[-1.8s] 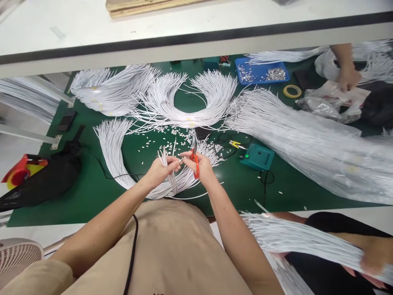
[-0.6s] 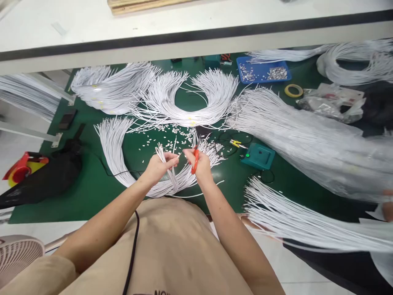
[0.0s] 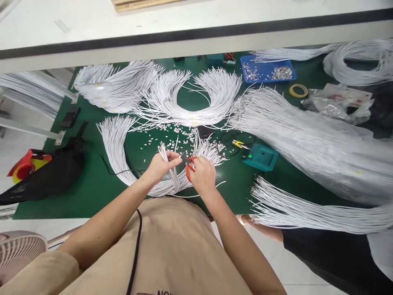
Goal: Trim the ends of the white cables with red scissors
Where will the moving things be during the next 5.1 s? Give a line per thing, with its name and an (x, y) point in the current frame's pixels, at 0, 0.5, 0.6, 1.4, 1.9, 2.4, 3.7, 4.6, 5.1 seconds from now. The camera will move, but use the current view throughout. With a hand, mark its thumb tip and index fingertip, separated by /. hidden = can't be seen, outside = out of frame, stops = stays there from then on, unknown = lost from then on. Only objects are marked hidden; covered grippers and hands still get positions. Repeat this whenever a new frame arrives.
red scissors: (189, 166) (190, 166) (190, 166) (189, 155) (181, 154) (187, 153) (182, 164) (189, 160) (194, 160)
small bunch of white cables: (169, 164) (169, 165) (169, 165) (170, 165) (167, 166) (162, 166) (161, 169) (165, 170) (165, 170)
left hand: (183, 159)/(180, 157) (182, 160)/(180, 157) (182, 160)/(180, 157) (181, 160)/(183, 156) (180, 163)/(182, 161) (175, 159)/(172, 155) (175, 161)/(173, 158) (174, 160)/(176, 160) (178, 163)/(177, 163)
right hand: (190, 164)/(191, 164) (191, 163)/(194, 166) (191, 164)/(194, 167) (184, 149)/(180, 146) (175, 151)/(173, 148) (174, 150)/(174, 152) (184, 164)/(186, 165) (180, 157)/(177, 156) (180, 155)/(176, 156)

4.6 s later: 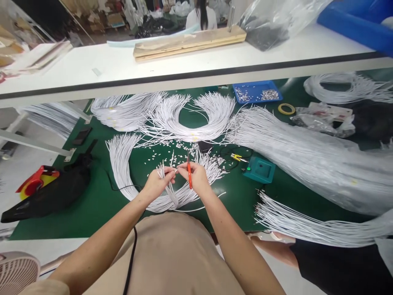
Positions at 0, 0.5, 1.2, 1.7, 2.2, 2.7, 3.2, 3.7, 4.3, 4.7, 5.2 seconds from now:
red scissors: (190, 172) (194, 171) (194, 173) (194, 169) (182, 164) (185, 167) (181, 172) (180, 173) (190, 166) (188, 168) (184, 174)
left hand: (176, 172)/(178, 173) (179, 175)/(178, 175) (176, 173)/(173, 173) (175, 173)/(175, 171) (175, 176)/(178, 173) (173, 167)/(169, 166) (173, 166)/(172, 163) stops
right hand: (181, 169)/(179, 168) (181, 167)/(178, 168) (185, 166)/(182, 170) (187, 163)/(184, 162) (169, 163)/(168, 165) (175, 161)/(174, 162) (179, 170)/(183, 173) (181, 171)/(184, 175) (179, 163)/(178, 162) (179, 164)/(176, 164) (185, 171)/(186, 173)

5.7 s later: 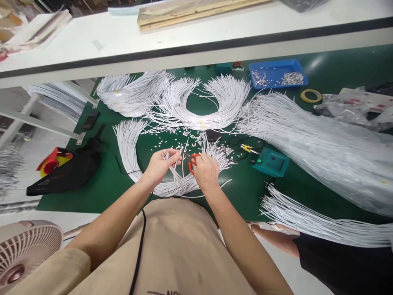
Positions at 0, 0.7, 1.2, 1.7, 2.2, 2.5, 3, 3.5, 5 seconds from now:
red scissors: (192, 162) (199, 155) (200, 156) (202, 155) (190, 152) (190, 157) (188, 158) (186, 165) (192, 158)
left hand: (182, 153)/(181, 153) (184, 156)/(183, 154) (185, 157)/(183, 156) (184, 157)/(177, 152) (182, 160)/(182, 155) (182, 161)/(178, 150) (181, 163)/(178, 151) (179, 159)/(172, 152) (182, 164)/(176, 156)
right hand: (193, 160)/(196, 162) (186, 151)/(185, 150) (188, 151)/(185, 150) (190, 148)/(188, 151) (186, 148)/(183, 145) (180, 152)/(178, 152) (179, 157)/(179, 155) (183, 162)/(188, 167) (181, 155)/(180, 158)

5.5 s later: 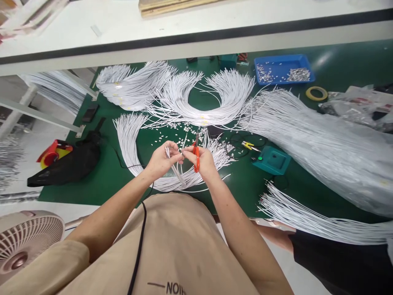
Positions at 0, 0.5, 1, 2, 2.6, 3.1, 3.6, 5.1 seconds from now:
red scissors: (197, 155) (193, 158) (198, 151) (192, 153) (187, 159) (188, 161) (188, 160) (194, 155)
left hand: (184, 156)/(178, 150) (178, 154)/(171, 148) (179, 154)/(177, 150) (179, 152)/(179, 146) (179, 152)/(177, 150) (178, 150)/(179, 148) (179, 151)/(178, 150) (182, 155)/(181, 156)
right hand: (185, 152)/(183, 151) (185, 152)/(183, 155) (191, 144)/(189, 142) (181, 150)/(179, 152) (181, 157)/(187, 162) (179, 158)/(186, 165) (182, 158)/(189, 162) (183, 152)/(182, 151)

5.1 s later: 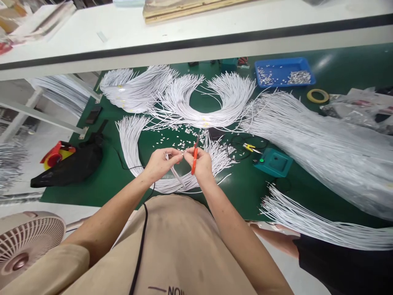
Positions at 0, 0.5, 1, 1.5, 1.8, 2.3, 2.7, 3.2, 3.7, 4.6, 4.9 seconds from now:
red scissors: (195, 157) (197, 156) (198, 155) (182, 150) (191, 151) (185, 158) (185, 158) (185, 160) (190, 163) (195, 155) (193, 156)
left hand: (184, 156)/(182, 157) (184, 155)/(183, 157) (182, 155)/(175, 151) (182, 158)/(179, 152) (178, 152)/(175, 150) (179, 153)/(177, 150) (178, 153)/(176, 152) (176, 153)/(178, 154) (176, 153)/(178, 157) (178, 155)/(180, 159) (179, 154)/(177, 163)
right hand: (184, 153)/(183, 152) (186, 151)/(184, 151) (188, 148)/(184, 150) (178, 145)/(177, 146) (178, 148)/(177, 150) (183, 156)/(186, 159) (187, 158)/(188, 160) (185, 160)/(188, 161) (182, 159)/(184, 161) (182, 151)/(179, 151) (181, 153)/(179, 152)

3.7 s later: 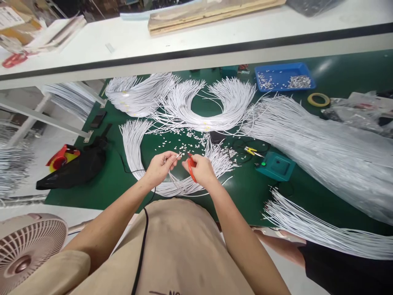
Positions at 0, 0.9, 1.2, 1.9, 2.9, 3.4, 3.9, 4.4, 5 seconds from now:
red scissors: (191, 166) (196, 158) (195, 159) (196, 159) (199, 156) (188, 156) (192, 160) (189, 164) (188, 166)
left hand: (177, 156)/(180, 160) (179, 158)/(181, 162) (180, 157)/(179, 166) (180, 156)/(180, 164) (180, 160)/(179, 156) (180, 157)/(178, 149) stops
right hand: (183, 162)/(185, 164) (183, 154)/(181, 154) (183, 156)/(181, 155) (184, 155)/(184, 160) (192, 149)/(189, 151) (182, 153)/(181, 154) (183, 156)/(183, 157) (188, 162)/(191, 165) (186, 165)/(190, 168)

